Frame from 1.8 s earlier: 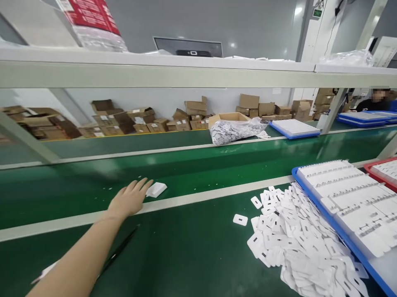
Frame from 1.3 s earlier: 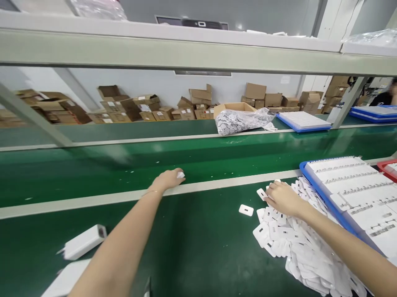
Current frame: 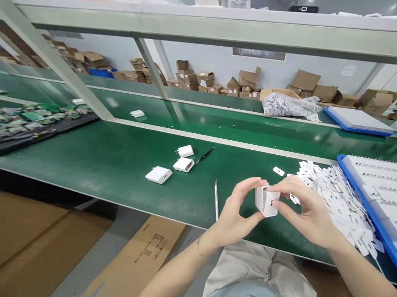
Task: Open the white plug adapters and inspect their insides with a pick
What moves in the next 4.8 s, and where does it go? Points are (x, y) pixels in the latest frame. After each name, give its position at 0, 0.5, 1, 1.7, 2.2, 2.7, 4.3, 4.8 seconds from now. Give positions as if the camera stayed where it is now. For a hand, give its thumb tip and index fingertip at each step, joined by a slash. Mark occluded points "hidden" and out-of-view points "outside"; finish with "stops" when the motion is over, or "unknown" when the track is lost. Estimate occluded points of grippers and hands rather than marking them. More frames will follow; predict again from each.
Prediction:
white plug adapter: (263, 199) (268, 198) (276, 206) (294, 190) (295, 191) (305, 199) hidden hidden
white slotted cover plate: (272, 203) (275, 201) (283, 212) (295, 206) (297, 208) hidden hidden hidden
left hand: (265, 212)/(261, 180) (268, 211)/(266, 178) (275, 218)/(282, 187) (294, 210)/(292, 185) (292, 210)/(296, 189) (306, 224)/(296, 189) (189, 162)/(184, 158) (182, 168)/(191, 164)
right hand: (273, 202)/(264, 193) (277, 202)/(268, 190) (280, 212)/(270, 185) (302, 205)/(295, 184) (303, 206)/(295, 190) (313, 219)/(301, 213) unknown

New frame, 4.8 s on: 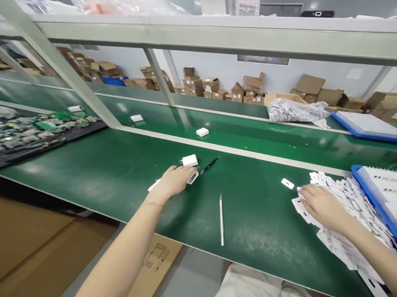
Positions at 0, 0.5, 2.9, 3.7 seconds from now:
white plug adapter: (192, 176) (232, 204) (193, 184) (193, 184)
white plug adapter: (202, 132) (202, 132) (281, 236) (314, 266)
white slotted cover plate: hidden hidden outside (322, 278)
left hand: (185, 181)/(194, 176) (237, 211)/(237, 189) (279, 247)/(297, 234) (312, 271)/(318, 278)
right hand: (303, 198)/(299, 196) (291, 179)/(285, 180) outside/(365, 291) (321, 285)/(318, 247)

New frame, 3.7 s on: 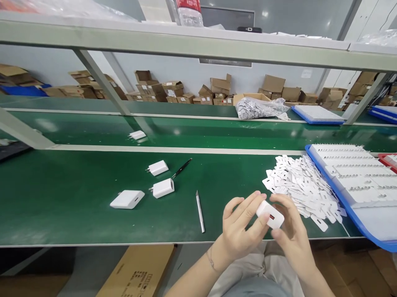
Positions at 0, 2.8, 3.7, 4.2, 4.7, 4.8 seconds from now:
white plug adapter: (138, 134) (188, 122) (223, 116) hidden hidden hidden
white slotted cover plate: hidden hidden hidden (276, 155) (267, 194) (267, 196)
left hand: (265, 216)/(268, 217) (202, 139)/(198, 136) (224, 133)/(220, 127) (239, 166)/(233, 140) (262, 199)/(259, 190) (262, 199)/(262, 199)

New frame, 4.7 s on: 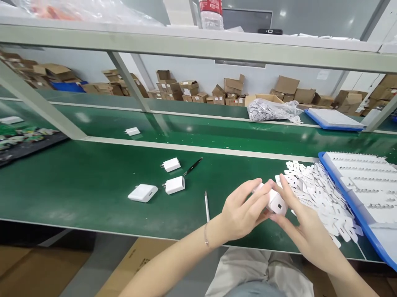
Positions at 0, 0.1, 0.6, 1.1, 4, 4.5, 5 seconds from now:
white plug adapter: (274, 200) (274, 203) (271, 208) (276, 207) hidden hidden hidden
white plug adapter: (133, 131) (133, 131) (133, 131) (133, 131) (194, 132) (218, 127) (268, 155)
white slotted cover plate: (279, 205) (279, 208) (274, 212) hidden hidden hidden hidden
left hand: (274, 210)/(271, 201) (274, 211)/(274, 211) (275, 220)/(271, 210) (279, 227)/(277, 191) (196, 138)/(191, 135) (220, 133)/(218, 131) (262, 186)/(259, 164)
right hand: (272, 214)/(277, 174) (272, 216)/(277, 176) (276, 211)/(267, 191) (278, 223)/(285, 189) unknown

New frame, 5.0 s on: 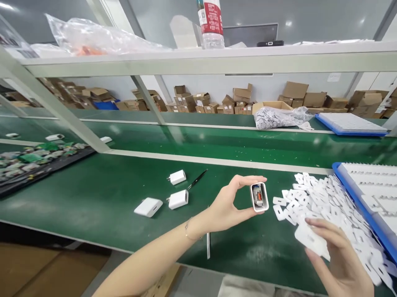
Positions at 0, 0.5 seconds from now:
white plug adapter: (259, 196) outside
white slotted cover plate: (312, 239) outside
left hand: (263, 213)/(259, 188) outside
right hand: (306, 248)/(305, 234) outside

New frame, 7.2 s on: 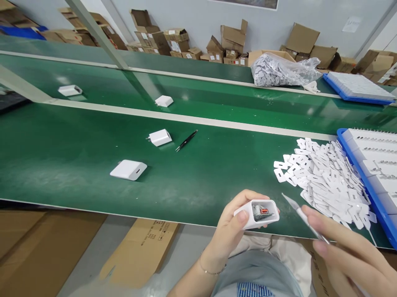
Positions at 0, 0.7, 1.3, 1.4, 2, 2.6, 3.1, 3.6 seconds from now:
white plug adapter: (257, 214) (241, 206) (249, 214) stops
silver knife-like pick: (307, 219) (330, 228) (322, 247) (320, 253) (316, 256) (316, 257) (309, 258) (303, 248)
left hand: (245, 212)/(267, 207) (237, 210)/(247, 192) (247, 229)/(256, 199) (248, 230)/(256, 200) (245, 223)/(258, 203) (247, 220)/(258, 202) (250, 224)/(258, 200) (248, 219)/(259, 203)
right hand: (315, 253)/(306, 240) (301, 214)/(299, 212) unknown

